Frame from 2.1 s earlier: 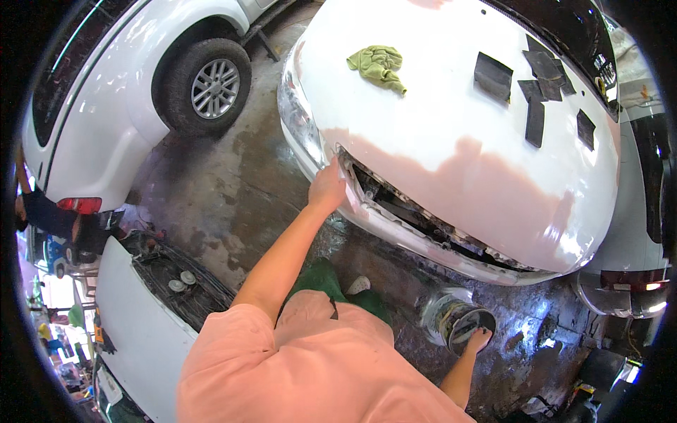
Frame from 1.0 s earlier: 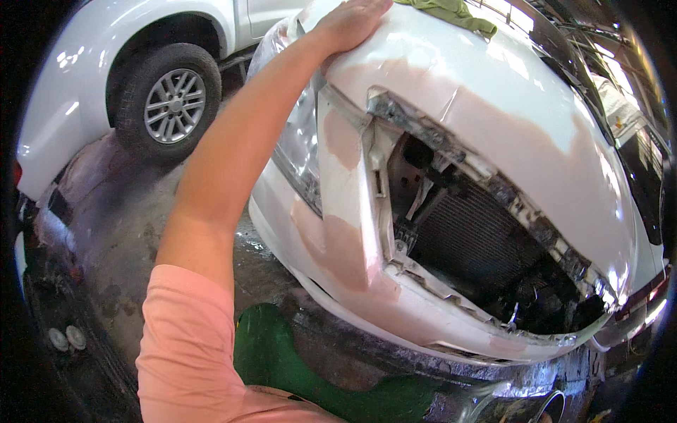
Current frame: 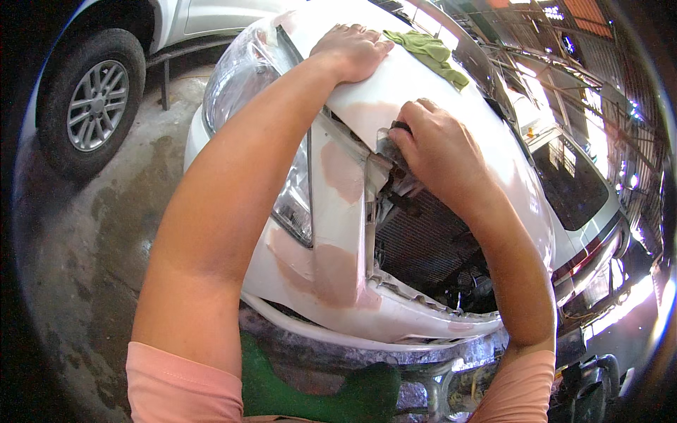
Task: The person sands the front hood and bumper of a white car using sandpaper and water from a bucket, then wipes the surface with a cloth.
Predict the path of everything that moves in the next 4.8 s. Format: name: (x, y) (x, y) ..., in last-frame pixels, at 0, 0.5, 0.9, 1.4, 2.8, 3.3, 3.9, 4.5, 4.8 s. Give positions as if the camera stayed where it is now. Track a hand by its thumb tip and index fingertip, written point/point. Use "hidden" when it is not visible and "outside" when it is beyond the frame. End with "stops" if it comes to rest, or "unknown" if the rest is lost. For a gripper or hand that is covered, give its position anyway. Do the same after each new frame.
small black sandpaper piece: (400, 128) (391, 127) (393, 129) (385, 126) (292, 366) (285, 360) (293, 355) (308, 357) (306, 360)
left hand: (386, 45)/(377, 37) (384, 47)/(384, 37) (392, 47)/(377, 37) (389, 49)/(381, 37) (367, 53)/(367, 40) (363, 116)/(360, 66) (331, 166)/(315, 122) (309, 366)/(299, 347) (305, 354)/(295, 350)
right hand: (398, 131)/(408, 126) (393, 129)/(402, 124) (393, 129)/(400, 124) (396, 130)/(401, 124) (291, 374)/(289, 369) (286, 367)/(285, 363) (289, 364)/(284, 359) (308, 353)/(308, 351) (312, 348)/(309, 344)

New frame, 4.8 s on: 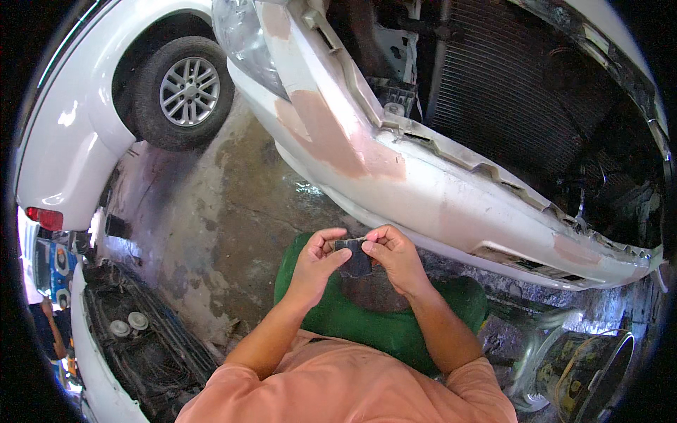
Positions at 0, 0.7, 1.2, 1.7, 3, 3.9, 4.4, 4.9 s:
small black sandpaper piece: (353, 257) (350, 243) (305, 225) (263, 152) (60, 107) (277, 26) (294, 27) (285, 21)
left hand: (347, 249)/(340, 242) (346, 258)/(342, 241) (311, 241)/(302, 234) (183, 139)/(212, 187) (68, 86)/(86, 103) outside outside outside
right hand: (364, 244)/(365, 239) (357, 246)/(363, 234) (312, 226)/(315, 212) (288, 129)/(310, 173) (52, 103)/(65, 102) (297, 13)/(296, 25) (310, 16)/(311, 32) (302, 9)/(306, 26)

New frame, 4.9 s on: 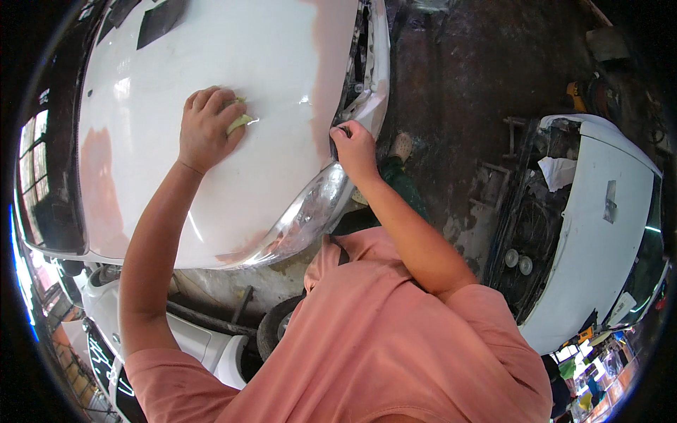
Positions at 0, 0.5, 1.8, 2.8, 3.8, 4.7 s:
small black sandpaper piece: (336, 142) (338, 137) (337, 142) (339, 138) (339, 135) (326, 162)
green cloth: (237, 115) (240, 121) (249, 123) (249, 121) (248, 122) (243, 125)
right hand: (335, 128)/(337, 130) (336, 124)/(337, 126) (333, 130)/(336, 132) (335, 132)/(337, 132) (334, 127)/(335, 128) (323, 165)/(328, 127)

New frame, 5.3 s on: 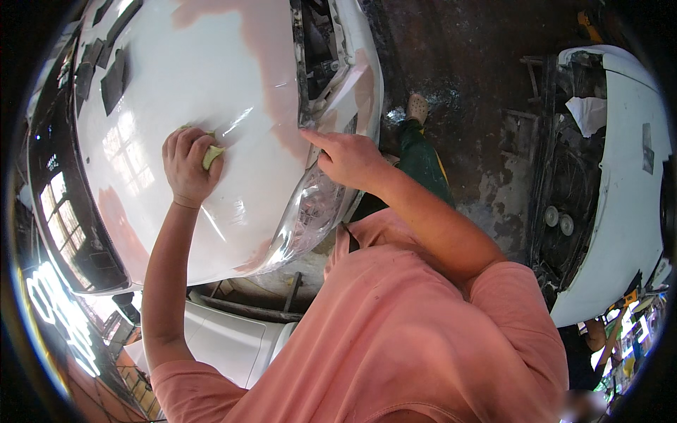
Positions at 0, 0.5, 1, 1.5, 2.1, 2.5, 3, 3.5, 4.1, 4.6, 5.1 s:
small black sandpaper piece: (324, 155) (364, 141) (413, 117) (430, 134) (416, 160) (360, 173) (322, 132) (324, 133) (325, 129) (327, 133) (318, 116)
green cloth: (210, 153) (213, 152) (163, 164) (163, 164) (163, 164) (163, 164) (168, 142) (172, 136) (172, 137) (173, 135) (177, 133)
left hand: (216, 148)/(211, 140) (215, 148)/(210, 137) (329, 163)/(323, 154) (433, 150)/(415, 140) (416, 167)/(417, 166) (337, 164)/(342, 164) (178, 139)/(144, 133) (186, 134)/(151, 130) stops
right hand: (323, 155)/(304, 129) (355, 147)/(361, 136) (415, 124)/(420, 122) (441, 135)/(438, 129) (422, 157)/(418, 155) (346, 163)/(350, 164) (310, 122)/(317, 126) (317, 118)/(324, 122) (314, 118)/(322, 120) (315, 121)/(323, 124) (311, 117)/(321, 112)

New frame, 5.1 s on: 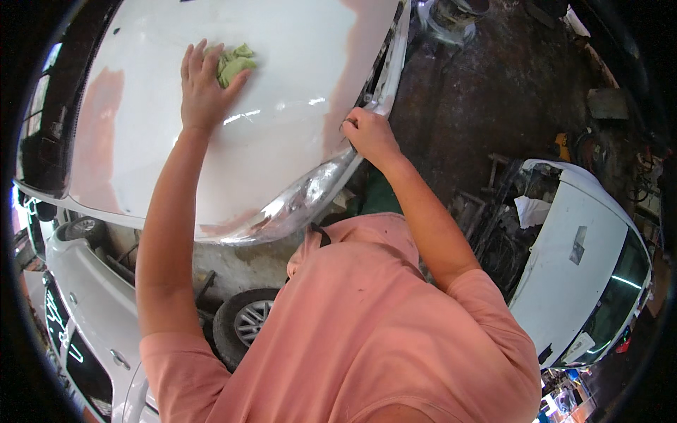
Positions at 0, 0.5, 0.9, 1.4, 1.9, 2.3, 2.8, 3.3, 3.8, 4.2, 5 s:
small black sandpaper piece: (349, 126) (440, 170) (475, 133) (450, 42) hidden hidden hidden hidden hidden outside outside
long black sanding block: outside outside outside outside outside outside outside (459, 34) (456, 23) outside outside
green cloth: (235, 65) (228, 64) (214, 77) stops
left hand: (245, 71)/(222, 44) (275, 71)/(255, 40) (482, 140)/(471, 128) (460, 49)/(456, 45) outside outside outside (449, 31)/(449, 39) (449, 27)/(443, 32) outside outside
right hand: (346, 124)/(352, 125) (443, 156)/(441, 153) (490, 136)/(483, 127) (531, 124)/(528, 115) (529, 125)/(529, 125) (526, 96)/(525, 97) outside (451, 19)/(449, 26) (452, 14)/(447, 14) outside outside

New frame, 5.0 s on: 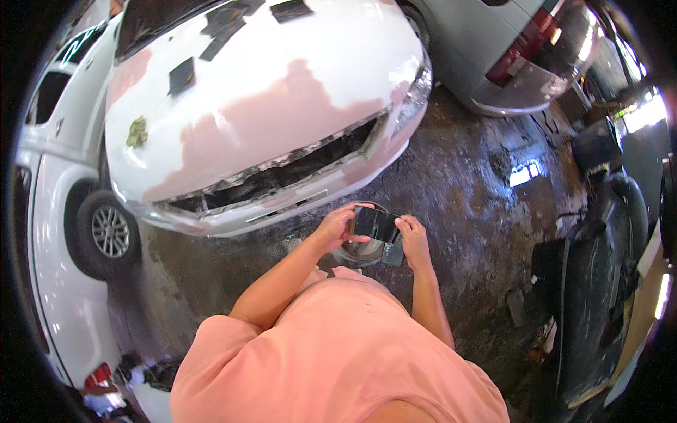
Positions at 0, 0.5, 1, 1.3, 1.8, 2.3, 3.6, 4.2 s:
small black sandpaper piece: (372, 223) (367, 234) (312, 234) (221, 248) (161, 277) (127, 259) (102, 236) (121, 231)
long black sanding block: (392, 249) (389, 256) (293, 259) (197, 282) (126, 292) (98, 256) (78, 238) (97, 231)
left hand: (357, 216)/(372, 208) (361, 227)/(366, 223) (297, 240)/(288, 230) (226, 255)/(230, 246) (158, 279)/(160, 271) (128, 259)/(131, 253) (103, 243)/(103, 239) (120, 232)/(122, 228)
right hand: (399, 220)/(397, 223) (391, 227)/(392, 230) (311, 235)/(321, 234) (219, 250)/(227, 248) (152, 270)/(145, 262) (125, 254)/(123, 245) (99, 237)/(102, 226) (114, 236)/(123, 226)

